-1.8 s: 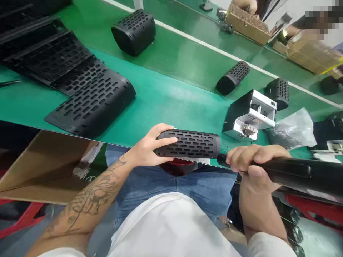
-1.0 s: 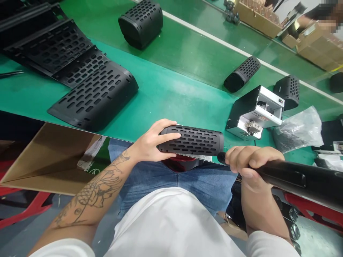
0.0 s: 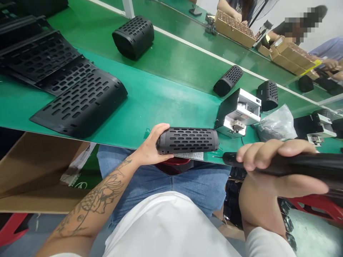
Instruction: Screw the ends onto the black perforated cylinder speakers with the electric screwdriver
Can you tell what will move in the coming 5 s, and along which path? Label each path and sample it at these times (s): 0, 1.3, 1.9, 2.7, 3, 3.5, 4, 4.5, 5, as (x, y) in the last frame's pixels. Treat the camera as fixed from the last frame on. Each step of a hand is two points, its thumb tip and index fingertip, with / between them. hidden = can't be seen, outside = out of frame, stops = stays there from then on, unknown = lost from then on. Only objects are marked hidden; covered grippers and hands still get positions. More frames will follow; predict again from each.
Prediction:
black electric screwdriver: (292, 165) (244, 157) (286, 123) (209, 165) (199, 150) (197, 162) (252, 182) (283, 123) (305, 166)
left hand: (173, 154)/(170, 126) (176, 156)/(172, 129) (176, 154)/(172, 130) (180, 154)/(175, 130) (181, 155)/(176, 131) (182, 155)/(177, 130) (179, 153)/(168, 133) (193, 173)/(206, 174) (195, 150)/(200, 126)
right hand: (328, 191)/(284, 154) (210, 173)/(209, 153) (279, 112)/(273, 119) (167, 172)/(182, 159) (159, 162)/(174, 153) (155, 177)/(171, 165) (192, 199)/(197, 160) (274, 106)/(271, 115) (286, 169)/(273, 154)

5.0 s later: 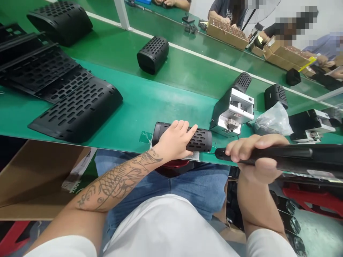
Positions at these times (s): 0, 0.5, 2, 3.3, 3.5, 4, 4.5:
black electric screwdriver: (287, 158) (263, 146) (276, 119) (221, 150) (223, 149) (276, 116) (263, 146)
left hand: (191, 150)/(195, 127) (192, 151)/(195, 127) (181, 153)/(189, 127) (183, 153)/(190, 128) (183, 153)/(190, 127) (184, 153)/(189, 128) (168, 156)/(168, 124)
right hand: (268, 163)/(259, 149) (228, 147)/(235, 144) (261, 106)/(261, 115) (184, 162)/(194, 153) (183, 161)/(194, 153) (265, 102)/(265, 112) (268, 144)/(258, 136)

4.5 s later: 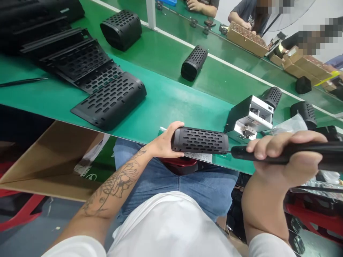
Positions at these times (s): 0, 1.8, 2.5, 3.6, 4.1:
black electric screwdriver: (295, 153) (223, 146) (289, 130) (299, 170) (285, 150)
black perforated cylinder speaker: (199, 141) (192, 143) (240, 77) (238, 85) (238, 85)
black perforated cylinder speaker: (194, 63) (194, 63) (194, 63) (203, 128) (200, 135)
left hand: (180, 153)/(184, 123) (180, 155)/(181, 124) (217, 98)/(206, 81) (171, 146)/(170, 120) (173, 151)/(176, 127)
right hand: (304, 151)/(287, 143) (188, 176)/(194, 145) (282, 122)/(275, 126) (319, 183)/(293, 166) (267, 153)/(256, 145)

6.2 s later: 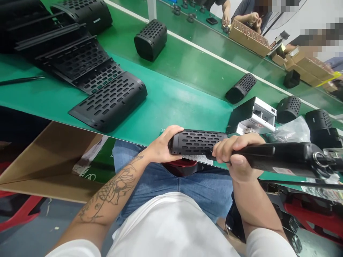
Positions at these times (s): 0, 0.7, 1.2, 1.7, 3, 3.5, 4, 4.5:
black electric screwdriver: (273, 157) (257, 160) (276, 165) (300, 135) (235, 160) (225, 159) (256, 171) (301, 134)
black perforated cylinder speaker: (198, 143) (197, 143) (198, 143) (200, 142) (196, 143) (196, 144) (197, 142) (205, 145)
left hand: (181, 155)/(185, 129) (182, 156)/(186, 130) (181, 156)/(185, 130) (181, 154)/(185, 130) (187, 156)/(188, 129) (188, 157)/(190, 130) (188, 154)/(184, 131) (203, 175)/(216, 177)
right hand: (230, 156)/(234, 152) (214, 163)/(223, 160) (242, 174)/(237, 158) (287, 121)/(287, 129) (209, 175)/(204, 154) (180, 170)/(197, 159) (226, 198)/(215, 166) (295, 118)/(289, 127)

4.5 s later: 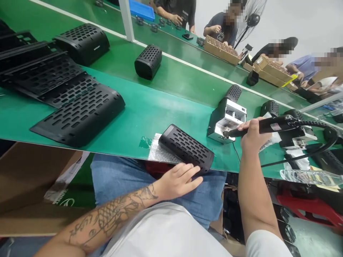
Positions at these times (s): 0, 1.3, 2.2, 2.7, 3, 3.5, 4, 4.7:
black electric screwdriver: (263, 126) (249, 146) (263, 127) (244, 146) (225, 144) (223, 145) (231, 150) (272, 133)
black perforated cylinder speaker: (186, 148) (181, 141) (182, 142) (181, 143) stops
left hand: (189, 178)/(200, 178) (189, 156)/(197, 134) (183, 156)/(193, 133) (181, 155)/(194, 135) (182, 155)/(194, 135) (182, 155)/(194, 135) (183, 155)/(193, 135) (169, 158)/(174, 126)
right hand: (255, 114)/(254, 122) (220, 152)/(226, 151) (252, 114)/(252, 122) (223, 153)/(221, 146) (198, 150)/(204, 145) (188, 156)/(197, 152) (206, 157)/(209, 145) (256, 120)/(257, 126)

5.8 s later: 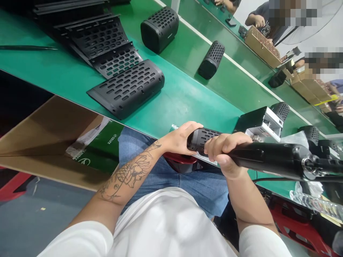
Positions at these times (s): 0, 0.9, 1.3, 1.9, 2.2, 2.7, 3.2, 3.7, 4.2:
black electric screwdriver: (263, 157) (326, 145) (304, 155) (308, 167) (327, 191) (329, 181) (290, 173) (277, 174) (308, 147)
black perforated cylinder speaker: (209, 141) (236, 112) (255, 79) (255, 89) stops
black perforated cylinder speaker: (211, 60) (211, 60) (211, 60) (240, 50) (228, 113) (215, 145) (208, 143) (205, 143) (213, 141)
left hand: (196, 153)/(203, 128) (207, 123)/(203, 100) (237, 96)/(229, 79) (215, 71)/(204, 54) (192, 121)/(194, 95) (187, 150)/(197, 128) (184, 146)/(193, 126) (181, 142)/(191, 125) (186, 146)/(192, 124)
right hand: (212, 159)/(225, 156) (316, 130)/(304, 136) (290, 144)/(288, 147) (302, 162)/(296, 160) (336, 198)/(319, 185) (301, 177)/(287, 168) (259, 169)/(258, 166) (251, 182)/(245, 166) (303, 133)/(294, 138)

